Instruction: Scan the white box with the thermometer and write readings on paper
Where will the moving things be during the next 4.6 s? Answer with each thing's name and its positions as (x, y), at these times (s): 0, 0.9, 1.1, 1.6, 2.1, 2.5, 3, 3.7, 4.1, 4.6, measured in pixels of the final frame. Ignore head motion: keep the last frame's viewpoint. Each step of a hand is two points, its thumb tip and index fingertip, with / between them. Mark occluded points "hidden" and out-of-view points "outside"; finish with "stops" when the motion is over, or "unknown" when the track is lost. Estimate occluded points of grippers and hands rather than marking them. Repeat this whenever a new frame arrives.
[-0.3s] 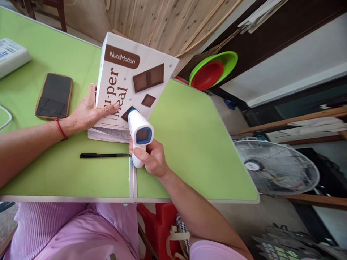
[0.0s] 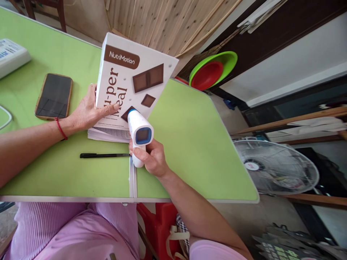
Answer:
white NutriMotion box: hidden (131, 76) (124, 68) (122, 66) (119, 67) (116, 67) stops
white and blue infrared thermometer: (139, 135) (141, 131) (155, 122) (148, 119) (144, 121) stops
right hand: (129, 149)/(129, 146) (133, 144)/(134, 142) (143, 134)/(144, 128) (143, 128)/(152, 120) (139, 131)/(146, 123) (140, 131)/(144, 123) (143, 131)/(144, 123) (144, 131)/(145, 122) (143, 132)/(144, 123) (145, 134)/(145, 127)

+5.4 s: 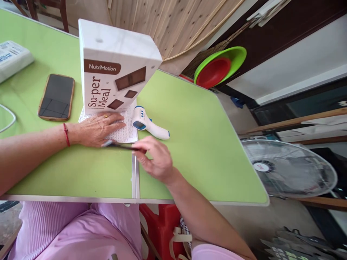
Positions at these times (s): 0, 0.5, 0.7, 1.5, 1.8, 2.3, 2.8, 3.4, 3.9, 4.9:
black pen: (126, 147) (163, 140) (170, 142) (164, 143) (164, 144) (165, 143) (165, 144) (168, 142) stops
left hand: (116, 142)/(124, 126) (117, 140)/(125, 140) stops
right hand: (132, 151)/(130, 150) (137, 135)/(140, 137) (142, 135)/(143, 139) (138, 139)/(139, 142) (138, 138)/(139, 142) (139, 138)/(140, 142) (139, 139)/(141, 143) (141, 137)/(143, 141) stops

